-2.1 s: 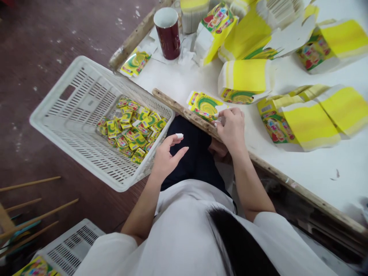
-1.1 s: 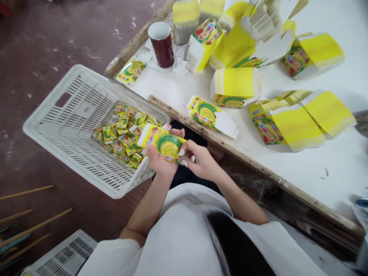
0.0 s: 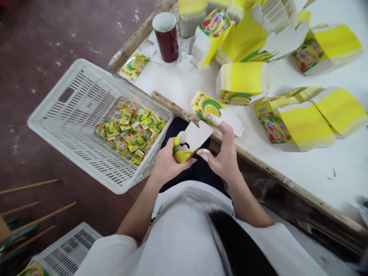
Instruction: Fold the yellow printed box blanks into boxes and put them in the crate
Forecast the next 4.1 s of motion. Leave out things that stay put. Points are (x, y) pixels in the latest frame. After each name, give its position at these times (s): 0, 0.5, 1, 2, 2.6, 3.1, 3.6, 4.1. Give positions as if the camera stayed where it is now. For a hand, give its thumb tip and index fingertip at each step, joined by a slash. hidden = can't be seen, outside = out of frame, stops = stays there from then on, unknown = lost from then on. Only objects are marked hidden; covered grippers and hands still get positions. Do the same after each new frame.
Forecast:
yellow printed box blank: (187, 146) (193, 151) (187, 151) (190, 151) hidden hidden hidden hidden
yellow printed box blank: (211, 110) (211, 110) (211, 110) (211, 110) (211, 110) (211, 110) (209, 110) (174, 128)
left hand: (197, 159)/(185, 142) (197, 161)/(190, 144) (192, 160)/(186, 140) (195, 161)/(191, 144) (178, 148)/(161, 130) (185, 149)/(174, 130) (187, 149)/(179, 132) (162, 151)/(178, 122)
right hand: (196, 150)/(205, 125) (194, 151)/(185, 133) (189, 159)/(178, 152) (195, 158)/(189, 145) (221, 115)/(219, 107) (214, 116)/(214, 111) (214, 121)/(220, 116) (192, 143)/(201, 133)

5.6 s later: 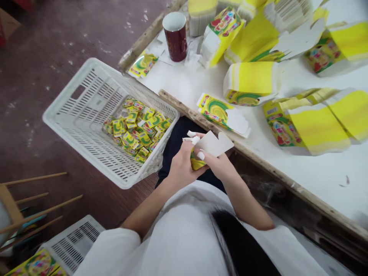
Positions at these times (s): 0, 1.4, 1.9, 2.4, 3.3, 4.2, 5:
yellow printed box blank: (219, 113) (219, 113) (218, 107) (178, 147) (158, 198) (152, 197) (154, 202)
left hand: (208, 164)/(196, 142) (161, 143)/(127, 133) (180, 142)/(164, 129) (172, 150)/(179, 133) (150, 163)/(168, 153) (141, 169)/(160, 164) (124, 187)/(166, 165)
right hand: (194, 149)/(190, 135) (217, 126)/(222, 118) (220, 122)/(223, 114) (195, 154)/(198, 148) (176, 190)/(180, 178) (175, 189)/(176, 177) (178, 187)/(180, 178)

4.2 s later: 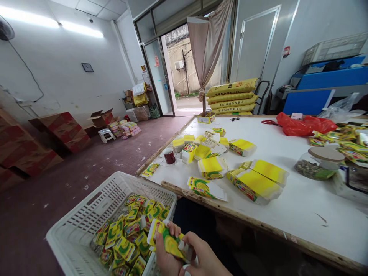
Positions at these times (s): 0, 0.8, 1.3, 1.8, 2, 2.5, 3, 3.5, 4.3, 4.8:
yellow printed box blank: (168, 240) (171, 236) (173, 231) (173, 230) (171, 232) (164, 232) (163, 233) (162, 234) (159, 233) (170, 225)
left hand: (159, 230)/(170, 233) (152, 237)/(174, 229) unknown
right hand: outside/(185, 253) (189, 271)/(188, 253) (186, 270)/(190, 246) (176, 275)/(188, 244) (174, 274)/(186, 246) outside/(182, 247) outside/(180, 247) outside/(180, 254) (173, 267)/(172, 251) (183, 236)/(185, 232)

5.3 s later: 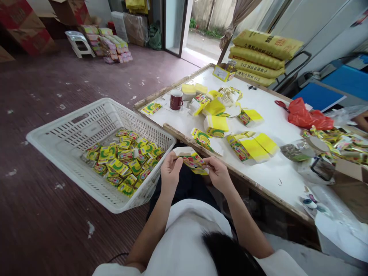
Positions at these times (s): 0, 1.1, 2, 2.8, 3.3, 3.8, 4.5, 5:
yellow printed box blank: (190, 159) (201, 170) (193, 165) (135, 152) hidden hidden hidden hidden
yellow printed box blank: (204, 139) (204, 139) (204, 139) (204, 139) (202, 137) (186, 145) (177, 160) (180, 164)
left hand: (181, 158)/(180, 153) (198, 180)/(200, 163) (196, 175)/(191, 160) (175, 155)/(149, 147) (183, 157)/(175, 149) (181, 158)/(180, 151) (164, 156)/(175, 155) (171, 156)/(171, 156)
right hand: (207, 166)/(200, 164) (200, 167)/(197, 154) (197, 174)/(193, 165) (206, 144)/(208, 140) (204, 146)/(209, 142) (198, 155)/(200, 151) (180, 173)/(184, 164) (186, 169)/(185, 169)

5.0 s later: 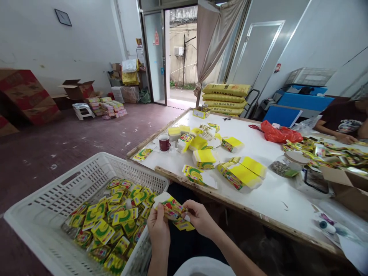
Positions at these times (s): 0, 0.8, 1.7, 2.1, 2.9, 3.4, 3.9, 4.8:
yellow printed box blank: (174, 210) (202, 216) (194, 208) (195, 212) hidden hidden hidden hidden
left hand: (163, 203)/(165, 202) (201, 225)/(193, 202) (189, 215)/(183, 198) (194, 222)/(188, 205) (167, 201)/(168, 197) (171, 199)/(170, 196) (172, 200)/(170, 197) (172, 200)/(170, 199)
right hand: (182, 215)/(181, 216) (194, 205)/(194, 189) (195, 209)/(184, 194) (198, 221)/(190, 214) (204, 183)/(206, 178) (202, 180)/(204, 176) unknown

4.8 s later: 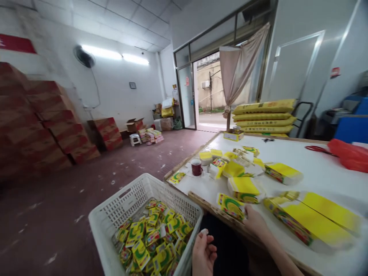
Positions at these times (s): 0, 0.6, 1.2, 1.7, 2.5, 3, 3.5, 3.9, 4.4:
yellow printed box blank: (232, 208) (208, 241) (212, 242) (208, 243) (233, 242) (241, 249) (234, 247) (235, 248) hidden
left hand: (207, 231)/(205, 231) (198, 232)/(204, 229) (198, 235)/(208, 229) (191, 236)/(201, 236) (243, 271)/(225, 234) (240, 268)/(231, 243) (234, 265)/(225, 239) (236, 274)/(230, 244) (192, 228)/(197, 227)
right hand: (247, 219)/(242, 215) (227, 254)/(222, 250) (218, 263)/(222, 255) (212, 273)/(214, 257) (235, 239)/(236, 215) (231, 247)/(219, 232) (235, 261)/(219, 242) (238, 271)/(222, 245) (250, 216)/(248, 210)

